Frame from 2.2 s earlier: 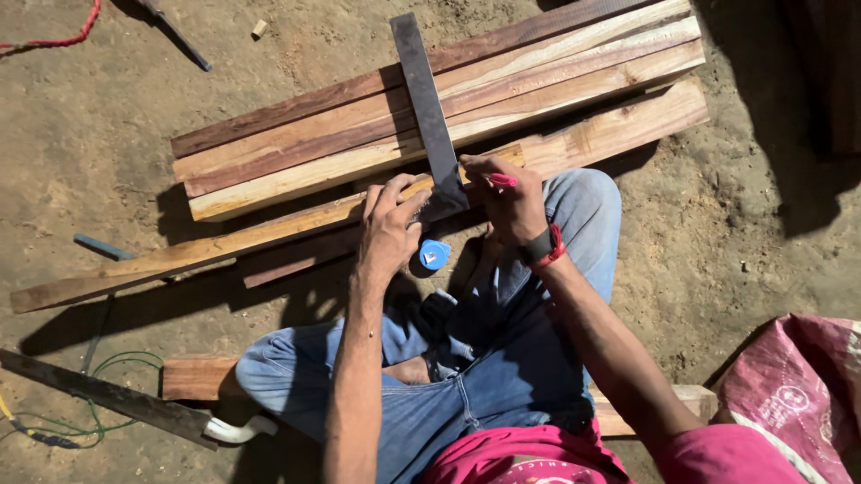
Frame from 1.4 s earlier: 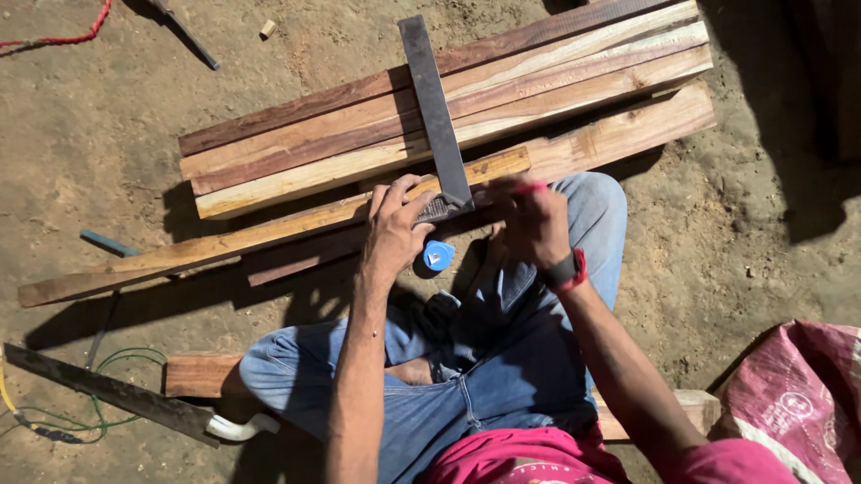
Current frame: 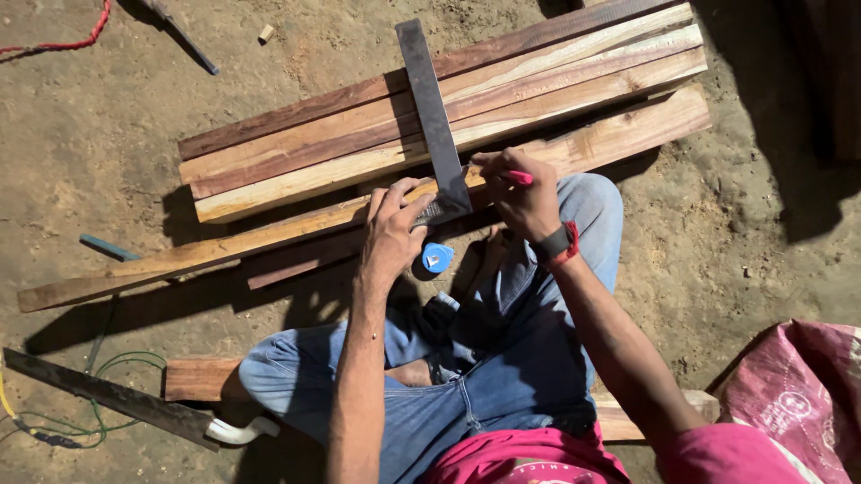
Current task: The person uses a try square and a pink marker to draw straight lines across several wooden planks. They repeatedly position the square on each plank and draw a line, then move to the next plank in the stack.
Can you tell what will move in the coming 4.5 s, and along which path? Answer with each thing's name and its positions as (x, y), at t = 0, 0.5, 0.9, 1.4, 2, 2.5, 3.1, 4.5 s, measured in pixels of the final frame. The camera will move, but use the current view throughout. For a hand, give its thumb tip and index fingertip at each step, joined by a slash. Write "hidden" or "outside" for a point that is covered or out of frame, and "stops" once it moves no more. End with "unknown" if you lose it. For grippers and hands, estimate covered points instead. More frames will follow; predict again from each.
metal try square: (433, 125) (434, 125) (435, 125) (434, 126) (433, 127) (381, 182) (369, 226) (585, 80)
pink marker pen: (510, 175) (520, 165) (484, 126) (500, 138) (527, 212) (432, 229) (391, 265) (313, 198)
long yellowish wooden plank: (280, 234) (279, 233) (281, 233) (280, 233) (283, 235) (299, 235) (299, 235) (564, 159)
left hand: (426, 232)/(433, 195) (425, 231)/(434, 195) (420, 229)/(429, 197) (424, 230)/(428, 197) (430, 231)/(429, 195) (455, 270)/(422, 241) (390, 266)/(400, 253) (315, 202)/(307, 194)
right hand: (487, 182)/(486, 174) (486, 190)/(484, 178) (466, 160)/(482, 152) (468, 143)/(479, 138) (503, 237)/(500, 213) (439, 289)/(435, 238) (425, 308)/(411, 281) (553, 200)/(575, 166)

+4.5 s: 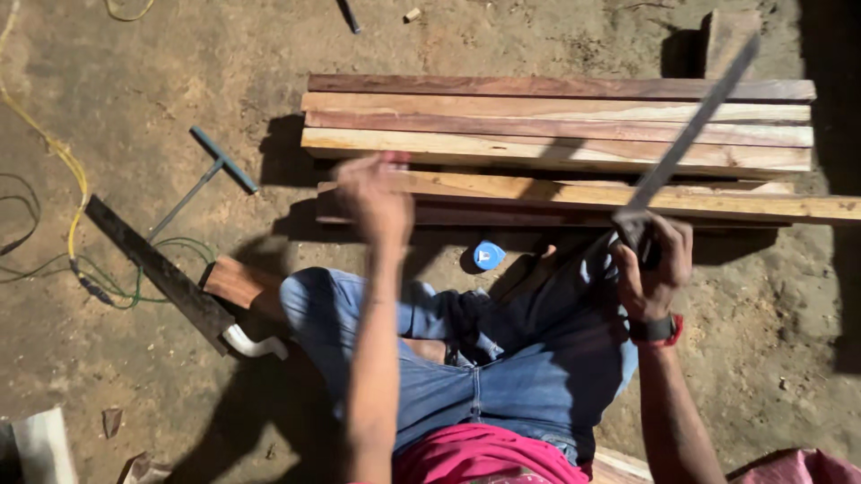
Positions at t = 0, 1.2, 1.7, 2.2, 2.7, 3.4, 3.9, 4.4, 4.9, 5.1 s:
metal try square: (683, 142) (494, 137) (493, 138) (495, 137) (494, 138) (489, 138) (488, 136) (488, 137) (514, 129) (485, 133)
pink marker pen: (393, 165) (412, 189) (415, 190) (416, 189) (391, 183) (454, 225) (456, 218) (454, 228) (379, 262) (381, 270)
left hand: (393, 169)/(389, 160) (435, 195)/(418, 195) (438, 195)/(419, 192) (439, 194)/(421, 192) (406, 171)/(414, 171) (470, 209)/(465, 208) (474, 201)/(467, 202) (473, 212)/(468, 208) (392, 245)/(393, 234) (391, 256)/(392, 248)
right hand: (612, 244)/(645, 218) (506, 231)/(508, 196) (506, 232)/(507, 198) (509, 231)/(509, 195) (507, 231)/(508, 196) (503, 231)/(503, 197) (502, 232)/(501, 197) (502, 229)/(500, 195) (514, 230)/(520, 195) (499, 227)/(503, 196)

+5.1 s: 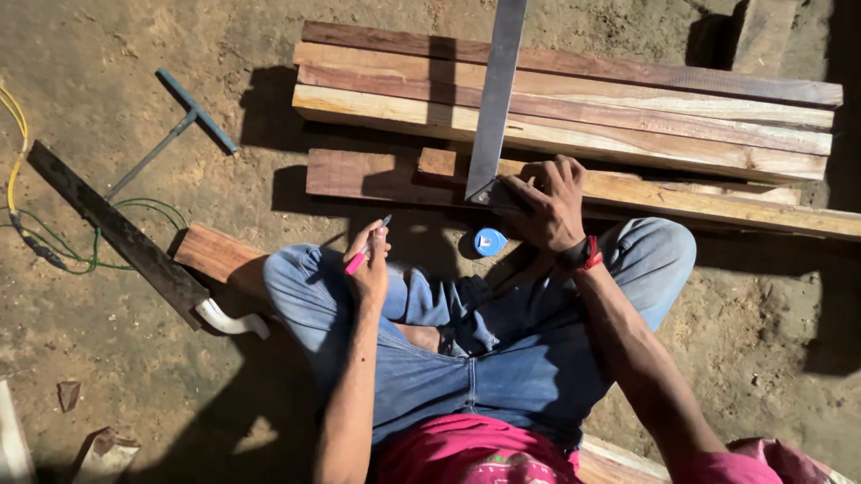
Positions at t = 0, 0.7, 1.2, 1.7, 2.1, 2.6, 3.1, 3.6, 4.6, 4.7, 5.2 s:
metal try square: (494, 108) (482, 112) (482, 114) (482, 112) (481, 112) (478, 108) (476, 107) (476, 111) stops
pink marker pen: (369, 245) (382, 255) (384, 255) (404, 203) (441, 190) (459, 134) (447, 145) (404, 230) (381, 259) stops
left hand: (380, 231)/(381, 222) (399, 233)/(395, 225) (402, 233)/(398, 225) (420, 184)/(421, 167) (461, 168)/(454, 160) (467, 150)/(451, 158) (462, 144)/(457, 149) (419, 218)/(419, 204) (395, 237)/(390, 228) stops
right hand: (498, 210)/(507, 178) (487, 210)/(492, 174) (490, 210)/(493, 174) (491, 210)/(490, 173) (488, 210)/(488, 174) (484, 210)/(484, 176) (481, 212)/(483, 176) (485, 210)/(488, 176) (478, 206)/(481, 173) stops

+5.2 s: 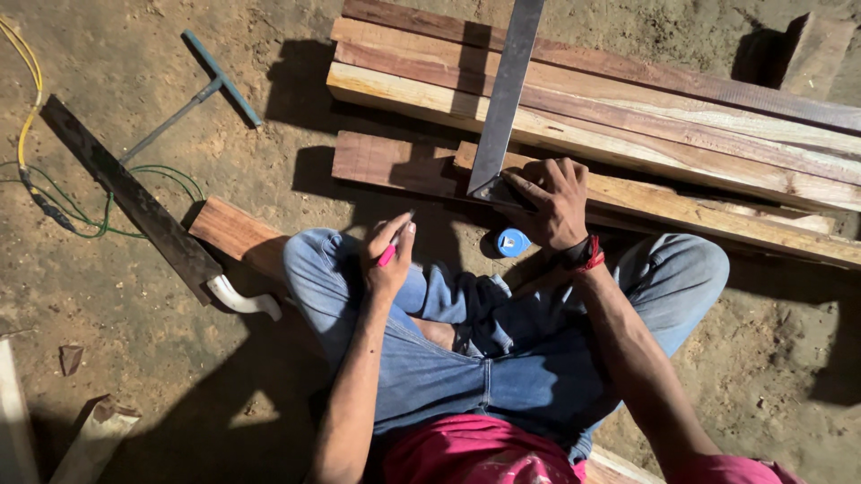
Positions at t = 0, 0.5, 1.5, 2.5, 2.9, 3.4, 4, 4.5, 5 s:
metal try square: (503, 108) (500, 103) (495, 103) (407, 204) (410, 206) (558, 108) (575, 80) (572, 100) (575, 103)
pink marker pen: (394, 243) (454, 172) (443, 215) (396, 275) (393, 264) (378, 206) (478, 292) (491, 318) (474, 302)
left hand: (412, 224)/(409, 213) (471, 156)/(473, 141) (458, 196)/(456, 182) (427, 257)/(419, 247) (426, 243)/(420, 235) (394, 207)/(408, 201) (518, 289)/(519, 281) (524, 294)/(523, 285) (515, 286)/(517, 279)
right hand: (502, 206)/(507, 171) (498, 207)/(501, 172) (491, 207)/(497, 173) (474, 306)/(456, 283) (474, 293)/(464, 264) (530, 220)/(543, 197) (661, 216)/(600, 163) (660, 219)/(596, 154) (659, 216)/(599, 151)

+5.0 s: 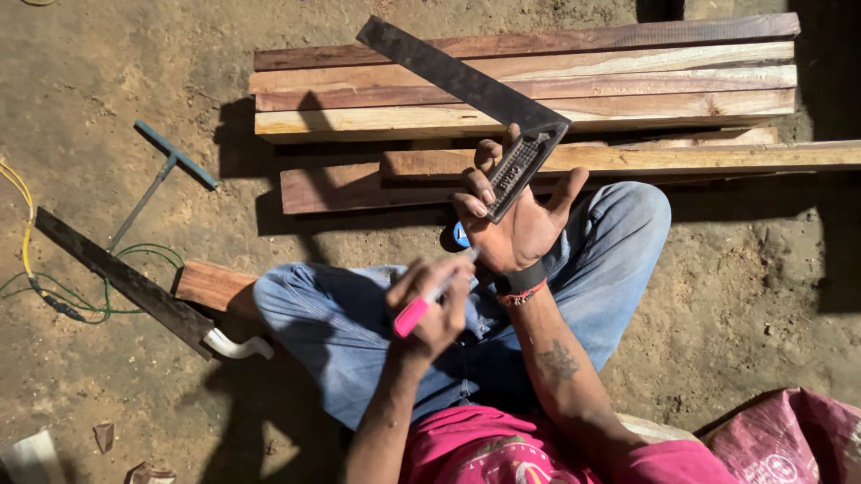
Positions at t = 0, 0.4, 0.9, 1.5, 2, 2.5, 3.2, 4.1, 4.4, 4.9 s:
metal try square: (478, 89) (473, 87) (477, 85) (482, 82) (476, 93) (471, 104) (468, 110) stops
pink marker pen: (433, 296) (449, 306) (447, 309) (454, 310) (361, 288) (366, 289) (381, 280) (430, 180) (434, 177) (439, 169)
left hand: (469, 271)/(468, 264) (473, 273)/(471, 266) (471, 275)/(469, 265) (475, 275)/(473, 266) (386, 262)/(380, 254) (388, 262)/(382, 256) (401, 258)/(397, 249) (443, 164)/(441, 151) (446, 166)/(443, 155) (450, 163)/(445, 165)
right hand: (590, 171)/(512, 126) (588, 169)/(513, 123) (592, 169)/(516, 123) (583, 161)/(517, 125) (497, 192)/(494, 158) (498, 200)/(493, 170) stops

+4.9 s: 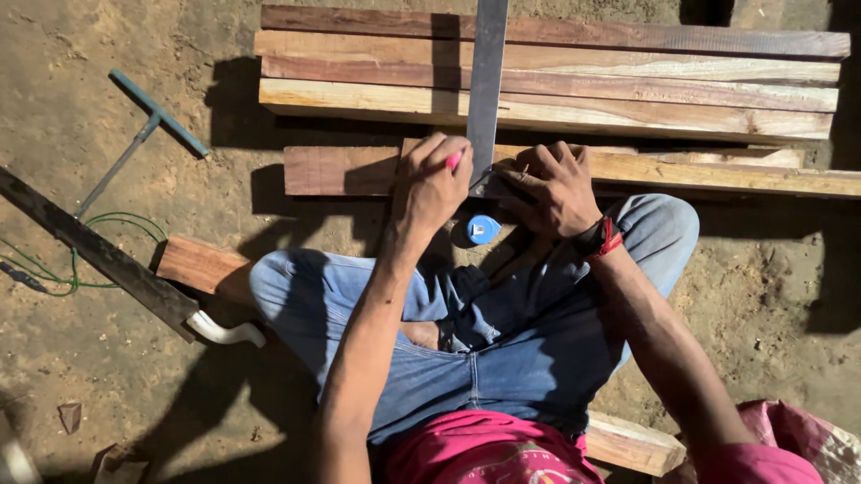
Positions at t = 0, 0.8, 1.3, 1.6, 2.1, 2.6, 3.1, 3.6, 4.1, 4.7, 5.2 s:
metal try square: (484, 100) (479, 97) (477, 97) (478, 95) (486, 96) (467, 93) (466, 99) (468, 98) (466, 96) stops
pink marker pen: (455, 159) (442, 132) (445, 152) (427, 203) (370, 260) (376, 259) (380, 258) (379, 256) (425, 166) (422, 183) (419, 199)
left hand: (468, 153)/(462, 155) (462, 137)/(456, 139) (461, 148)/(457, 150) (446, 191)/(446, 186) (387, 246)/(386, 238) (393, 245)/(392, 237) (398, 244)/(395, 237) (397, 242)/(395, 234) (439, 147)/(437, 134) (439, 164)/(438, 153) (436, 175)/(436, 162)
right hand: (509, 201)/(502, 168) (510, 200)/(498, 168) (507, 202)/(496, 169) (505, 199)/(500, 167) (501, 202)/(502, 166) (483, 196)/(483, 159) (485, 200)/(484, 162) (489, 201)/(487, 163) (491, 200)/(487, 164) (485, 202)/(482, 168) (484, 202)/(479, 168)

